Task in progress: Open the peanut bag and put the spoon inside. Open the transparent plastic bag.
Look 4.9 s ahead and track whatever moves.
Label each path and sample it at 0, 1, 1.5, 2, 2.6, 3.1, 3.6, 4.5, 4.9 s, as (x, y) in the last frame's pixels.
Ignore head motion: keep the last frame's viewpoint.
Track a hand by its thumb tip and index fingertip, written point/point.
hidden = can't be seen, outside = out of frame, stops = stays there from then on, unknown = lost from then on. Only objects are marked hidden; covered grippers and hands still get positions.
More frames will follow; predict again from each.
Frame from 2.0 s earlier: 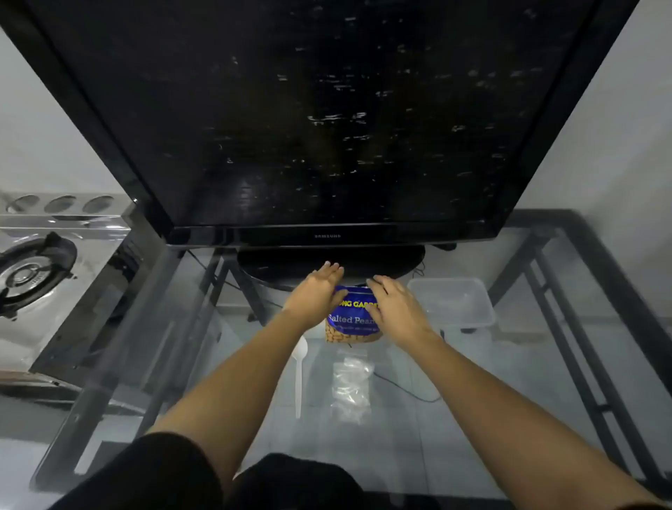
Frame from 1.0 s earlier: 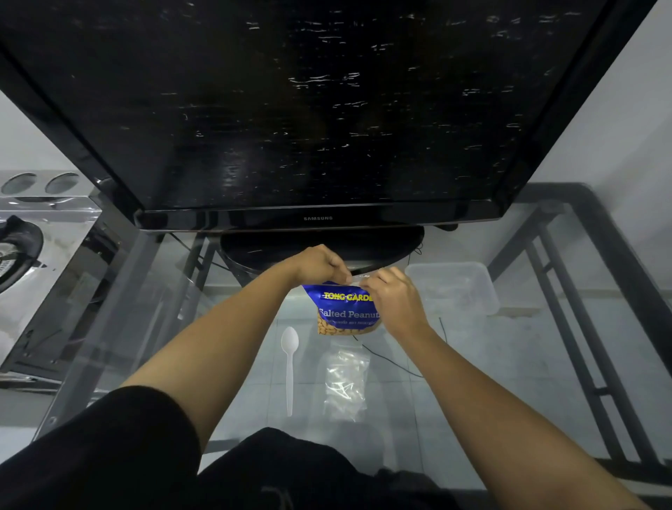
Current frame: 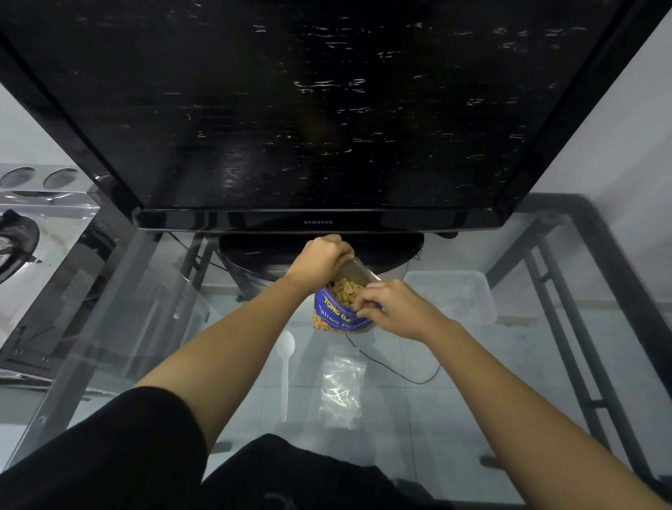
white plastic spoon: (286, 370) (286, 370) (282, 354) (332, 271) (332, 278) stops
small clear zip bag: (342, 390) (342, 390) (342, 390) (342, 390) (342, 390) (342, 390) (342, 390) (352, 357) (344, 350)
left hand: (349, 253)/(348, 252) (284, 334)/(273, 342) (279, 362)/(275, 372) (323, 260)/(319, 253) (316, 289)/(309, 283) (336, 378)/(334, 358) (337, 370)/(339, 359) (340, 355)/(338, 350) (329, 339)/(342, 337)
right hand: (360, 309)/(357, 309) (369, 284)/(370, 261) (371, 285)/(372, 262) (369, 282)/(373, 261) (389, 291)/(392, 273) (380, 392)/(387, 359) (380, 394)/(387, 362) (367, 356)/(369, 349) (357, 353)/(357, 345)

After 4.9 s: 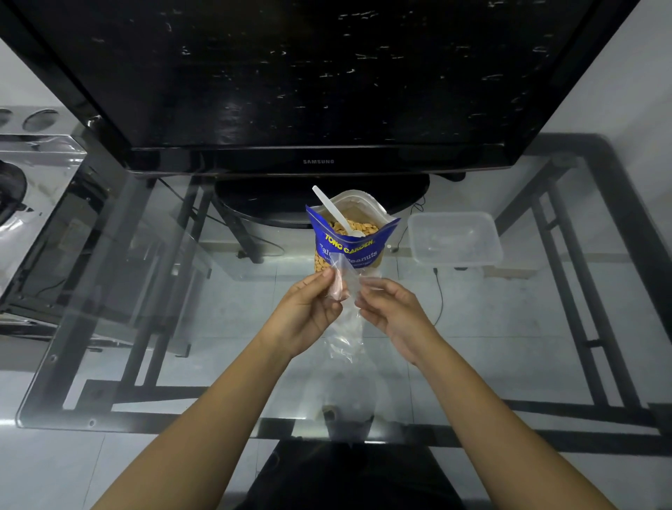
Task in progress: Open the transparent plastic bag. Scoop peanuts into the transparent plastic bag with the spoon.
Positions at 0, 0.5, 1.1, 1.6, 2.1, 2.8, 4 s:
small clear zip bag: (348, 284) (356, 275) (362, 271) (362, 276) (361, 267) (367, 254) (391, 227)
left hand: (333, 271)/(345, 270) (343, 265)/(347, 265) (339, 276)/(342, 245) (336, 266)/(343, 266) (327, 261)/(336, 262) (347, 247)/(353, 247) (327, 202)/(331, 212)
right hand: (361, 288)/(361, 280) (375, 268)/(375, 264) (378, 271)/(384, 258) (379, 276)/(382, 261) (390, 252)/(402, 233) (346, 268)/(355, 226) (373, 238)/(378, 212)

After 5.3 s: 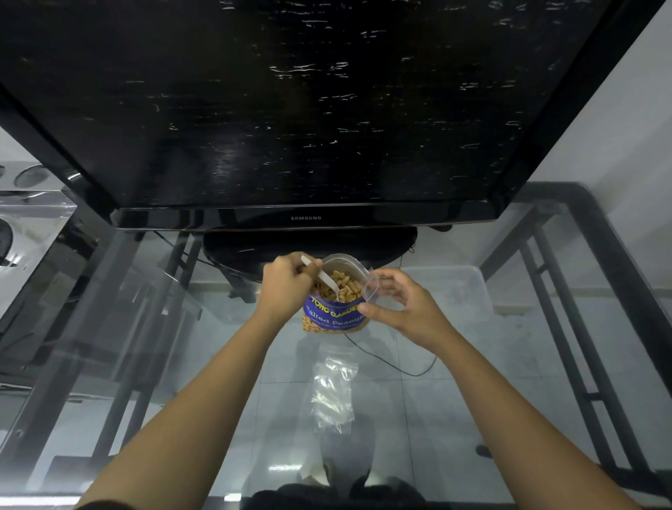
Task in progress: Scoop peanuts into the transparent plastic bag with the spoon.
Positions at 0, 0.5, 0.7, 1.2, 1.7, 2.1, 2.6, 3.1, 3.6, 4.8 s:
white plastic spoon: (323, 277) (301, 270) (294, 268) (297, 242) (332, 227) (299, 231) (322, 281) (317, 276) (291, 268) (309, 274)
small clear zip bag: (379, 291) (377, 285) (374, 282) (352, 273) (353, 267) (354, 272) (374, 276) (378, 278) (368, 281) (365, 275)
left hand: (314, 258)/(316, 269) (276, 252)/(282, 259) (265, 248)/(273, 256) (269, 214)/(277, 223) (331, 196)/(327, 211) (270, 195)/(280, 210) (317, 267)/(318, 275) (295, 257)/(300, 265) (260, 251)/(268, 258) (297, 250)/(299, 245)
right hand: (358, 308)/(367, 277) (360, 299)/(373, 267) (351, 295)/(366, 262) (330, 285)/(347, 254) (327, 268)/(349, 236) (329, 279)/(350, 250) (355, 277)/(370, 254) (361, 280)/(373, 256) (347, 291)/(367, 259) (350, 260)/(375, 263)

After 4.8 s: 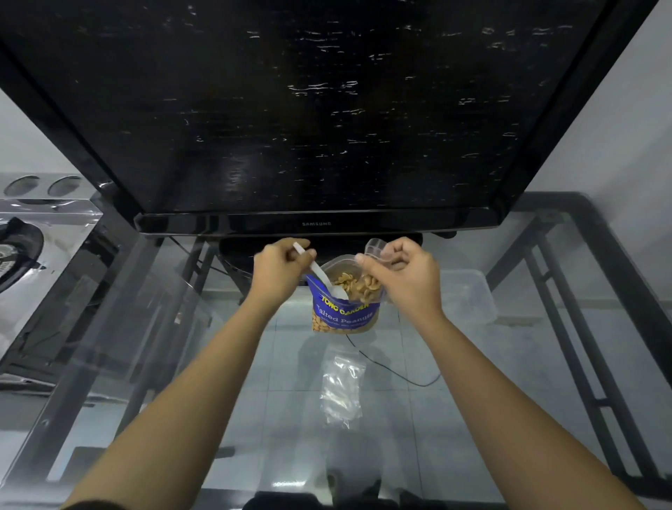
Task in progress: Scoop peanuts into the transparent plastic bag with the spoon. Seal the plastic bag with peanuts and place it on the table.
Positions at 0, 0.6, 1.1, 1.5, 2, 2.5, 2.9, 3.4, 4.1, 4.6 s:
small clear zip bag: (373, 268) (395, 281) (465, 373) (469, 381) stops
small clear zip bag: hidden hidden hidden hidden (345, 387) (349, 379) (352, 384) (354, 370) (349, 374) (352, 358)
left hand: (310, 250)/(311, 245) (390, 302)/(387, 296) (462, 383)/(454, 379) (460, 381)/(443, 377) (328, 398)/(330, 376) (343, 385)/(340, 381) (342, 378)/(335, 362) (345, 368)/(330, 343) (344, 365)/(337, 357) (340, 357)/(343, 350)
right hand: (359, 257)/(382, 261) (395, 259)/(404, 257) (470, 370)/(477, 363) (473, 370)/(481, 363) (366, 401)/(371, 370) (356, 381)/(357, 372) (359, 368)/(359, 360) (361, 359)/(374, 345) (358, 360)/(359, 353) (367, 346)/(358, 325)

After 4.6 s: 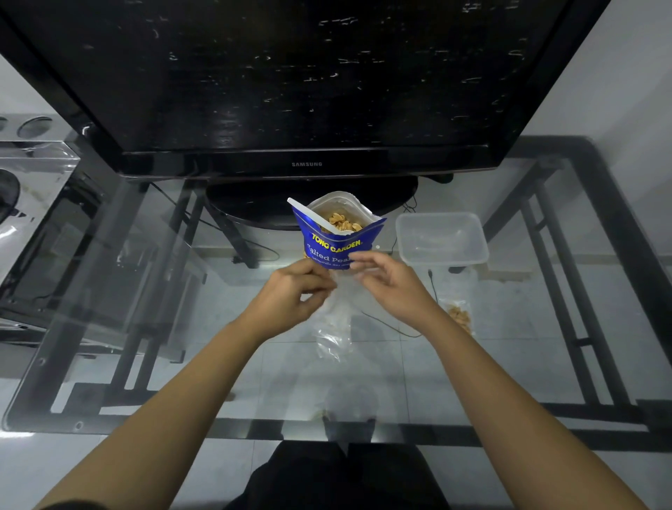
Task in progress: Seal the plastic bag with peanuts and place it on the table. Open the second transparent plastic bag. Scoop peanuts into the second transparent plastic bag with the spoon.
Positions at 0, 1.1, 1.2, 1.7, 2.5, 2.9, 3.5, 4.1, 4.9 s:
white plastic spoon: (314, 216) (314, 216) (314, 216) (314, 216) (312, 211) (316, 216) (291, 203) (302, 182) (332, 141)
small clear zip bag: (342, 291) (349, 255) (351, 253) (352, 243) (373, 232) (376, 231) (373, 216) (354, 213) (356, 197)
left hand: (330, 289)/(334, 284) (327, 252)/(323, 237) (327, 250)/(332, 242) (333, 231)/(341, 235) (313, 187)/(308, 196) (305, 190)/(306, 202) (259, 179)/(265, 186) (276, 147)/(285, 158) (331, 89)/(325, 110)
right hand: (357, 279)/(349, 259) (347, 274)/(358, 221) (334, 281)/(346, 221) (334, 258)/(343, 222) (353, 243)/(367, 217) (355, 244)/(368, 215) (349, 225)/(363, 198) (330, 221)/(348, 196) (328, 194)/(352, 170)

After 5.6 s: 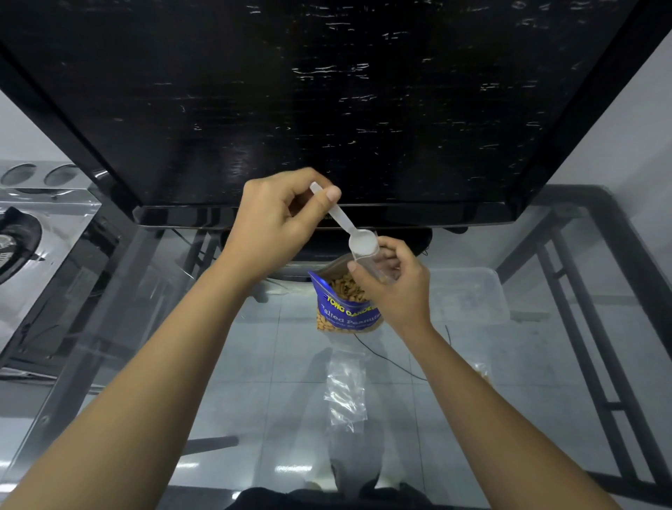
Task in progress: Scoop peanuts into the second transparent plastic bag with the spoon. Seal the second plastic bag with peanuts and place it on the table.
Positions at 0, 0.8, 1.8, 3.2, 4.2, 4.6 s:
white plastic spoon: (342, 218) (337, 272) (349, 244) (321, 273) stops
small clear zip bag: (376, 265) (400, 300) (371, 265) (449, 383) (447, 390) (447, 390)
left hand: (333, 184)/(334, 201) (315, 252)/(322, 265) (345, 223)/(341, 230) (438, 394)/(437, 388) (333, 398)/(333, 384) (350, 385)/(349, 382)
right hand: (351, 264)/(371, 242) (380, 293)/(387, 279) (346, 268)/(369, 242) (461, 373)/(455, 364) (356, 395)/(360, 363) (358, 377)/(369, 361)

